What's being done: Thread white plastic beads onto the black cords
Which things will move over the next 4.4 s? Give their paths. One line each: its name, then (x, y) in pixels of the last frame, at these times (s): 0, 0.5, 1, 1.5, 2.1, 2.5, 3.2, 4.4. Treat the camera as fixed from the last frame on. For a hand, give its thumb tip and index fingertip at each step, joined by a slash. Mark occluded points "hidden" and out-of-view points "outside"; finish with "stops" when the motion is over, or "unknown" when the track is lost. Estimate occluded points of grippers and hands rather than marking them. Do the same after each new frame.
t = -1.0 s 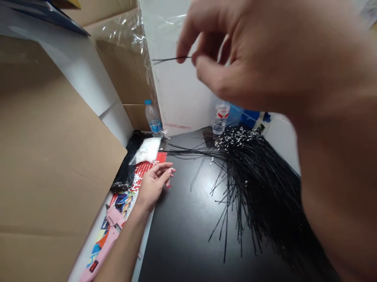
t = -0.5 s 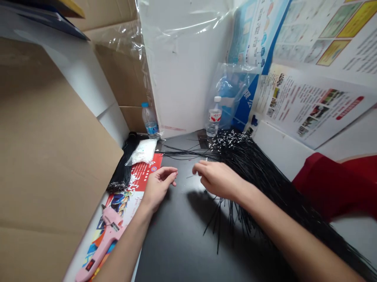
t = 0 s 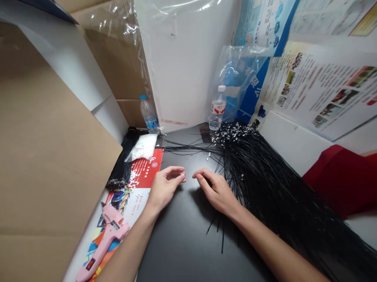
left hand: (187, 175)/(185, 171) (192, 178)/(195, 175) (194, 179)/(197, 178) (191, 175)/(190, 174) (197, 178)/(196, 178) (196, 178)/(195, 180) (194, 176)/(193, 178) (193, 175)/(190, 176)
right hand: (196, 176)/(191, 179) (192, 178)/(191, 182) (194, 179)/(195, 184) (196, 178)/(195, 180) (195, 181)/(194, 193) (193, 184)/(194, 196) (196, 181)/(194, 188) (200, 182)/(197, 187)

